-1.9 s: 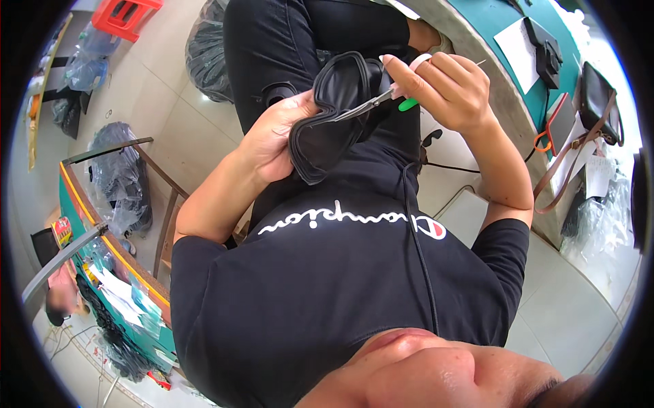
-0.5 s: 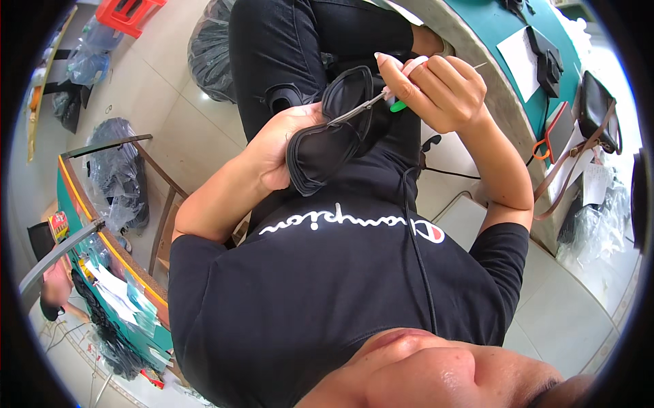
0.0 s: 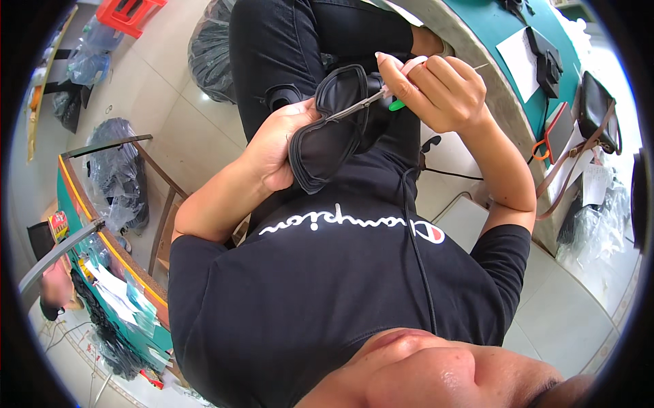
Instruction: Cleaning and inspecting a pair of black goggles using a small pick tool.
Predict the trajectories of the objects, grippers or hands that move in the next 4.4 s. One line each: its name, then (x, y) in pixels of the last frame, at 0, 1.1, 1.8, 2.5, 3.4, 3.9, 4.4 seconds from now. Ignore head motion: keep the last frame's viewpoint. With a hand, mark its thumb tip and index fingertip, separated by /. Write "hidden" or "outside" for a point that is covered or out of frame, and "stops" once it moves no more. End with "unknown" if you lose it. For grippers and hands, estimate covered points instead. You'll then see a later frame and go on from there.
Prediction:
black goggles: (330, 130) (329, 114) (318, 99) (335, 145) (342, 90) (340, 90) (326, 84)
pink-handled scissors: (378, 97) (384, 89) (341, 205) (377, 103) (394, 97) (390, 115) (358, 159)
green-handled pick tool: (406, 101) (415, 96) (360, 196) (402, 110) (405, 113) (402, 126) (374, 164)
left hand: (324, 109)/(343, 100) (303, 81)/(322, 81) (292, 66)/(304, 64) (333, 110)/(355, 119) (333, 111)/(328, 69) (328, 107)/(319, 74) (315, 101)/(300, 62)
right hand: (394, 68)/(382, 60) (374, 103)/(374, 86) (336, 224)/(333, 215) (393, 90)/(388, 73) (361, 115)/(377, 117) (358, 138)/(377, 128) (337, 193)/(353, 180)

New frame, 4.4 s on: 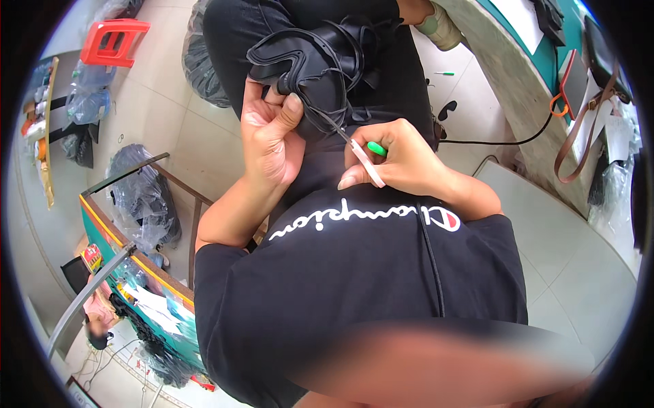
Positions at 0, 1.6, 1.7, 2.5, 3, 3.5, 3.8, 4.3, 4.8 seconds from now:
black goggles: (307, 76) (312, 73) (314, 71) (322, 81) (301, 90) (340, 99) (348, 112) (337, 115) (337, 118)
pink-handled scissors: (355, 149) (389, 89) (381, 81) (432, 35) (528, 51) (529, 36) (529, 25) stops
green-handled pick tool: (377, 149) (405, 104) (397, 98) (456, 33) (536, 59) (530, 16) (376, 74) (411, 69) (407, 97)
left hand: (299, 98)/(275, 61) (302, 92)/(273, 61) (304, 94)/(276, 61) (322, 119)/(313, 62) (250, 146)/(299, 63) (295, 154)/(332, 68) (323, 111)/(349, 84) (316, 105)/(342, 99) (320, 112)/(344, 107)
right hand: (342, 187)/(358, 170) (349, 117)/(356, 104) (343, 115)/(349, 102) (418, 20)/(428, 27) (509, 43)/(522, 52) (528, 29)/(509, 20) (357, 83)/(362, 73) (390, 64)/(383, 72) (364, 83)/(365, 71)

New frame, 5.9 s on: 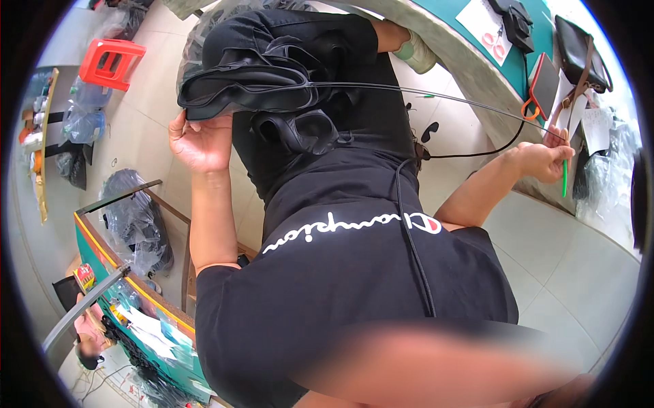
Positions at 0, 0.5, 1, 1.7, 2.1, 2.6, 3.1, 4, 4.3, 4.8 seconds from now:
black goggles: (245, 92) (245, 91) (253, 104) (305, 106) (296, 104) (295, 110) (302, 106) (318, 90) (314, 85) (313, 87)
pink-handled scissors: (493, 39) (493, 39) (493, 39) (493, 39) (493, 39) (493, 39) (493, 39) (451, 51) (365, 112) (357, 108)
green-handled pick tool: (565, 168) (569, 182) (469, 85) (360, 86) (365, 91) (347, 120) (378, 100) (469, 63) (400, 127) (390, 126)
left hand: (177, 115)/(185, 102) (178, 117)/(185, 102) (190, 109)/(207, 86) (318, 120)/(300, 84) (298, 106)/(298, 93) (306, 111)/(301, 111) (306, 109)/(306, 103) (329, 95)/(314, 111) (328, 92)/(314, 107) (333, 96)/(323, 107)
right hand: (573, 151)/(562, 139) (577, 167)/(570, 151) (440, 95)/(426, 97) (326, 76)/(319, 72) (331, 83)/(327, 68) (323, 105)/(319, 97) (354, 93)/(351, 75) (448, 60)/(449, 48) (380, 135)/(375, 110) (368, 129)/(369, 104)

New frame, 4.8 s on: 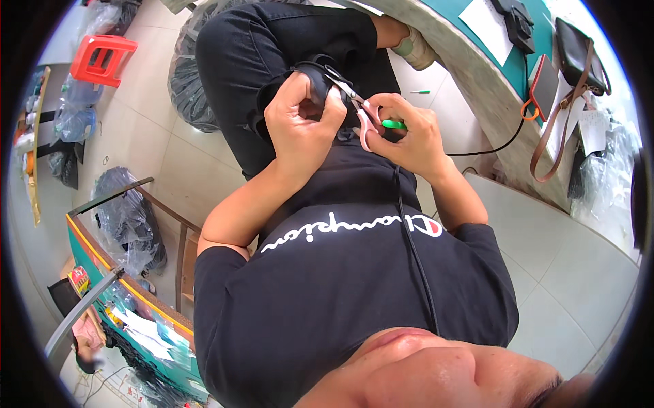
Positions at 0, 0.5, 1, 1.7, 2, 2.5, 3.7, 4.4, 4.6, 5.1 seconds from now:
black goggles: (315, 84) (318, 85) (319, 87) (323, 86) (229, 50) (273, 94) (289, 101) (307, 117) (341, 161) (331, 114)
pink-handled scissors: (361, 106) (364, 106) (368, 111) (444, 92) (460, 115) hidden (497, 40) stops
green-handled pick tool: (392, 124) (398, 128) (401, 133) (460, 111) (476, 121) (514, 33) (355, 151) (515, 91) (508, 82) (473, 60)
left hand: (335, 93)/(325, 104) (338, 98)/(325, 107) (341, 100)/(323, 112) (336, 96)/(323, 102) (119, 128)/(144, 53) (219, 94)/(246, 76) (267, 112)/(279, 102) (189, 103)/(244, 137) (266, 107)/(299, 190) (340, 94)/(330, 113)
right hand: (370, 127)/(371, 102) (375, 130)/(376, 104) (379, 137)/(381, 113) (438, 103)/(442, 93) (465, 119)/(463, 109) (505, 32)/(494, 29) (332, 108)/(331, 102) (501, 66)/(497, 60) (485, 71)/(468, 58) (467, 65)/(439, 53)

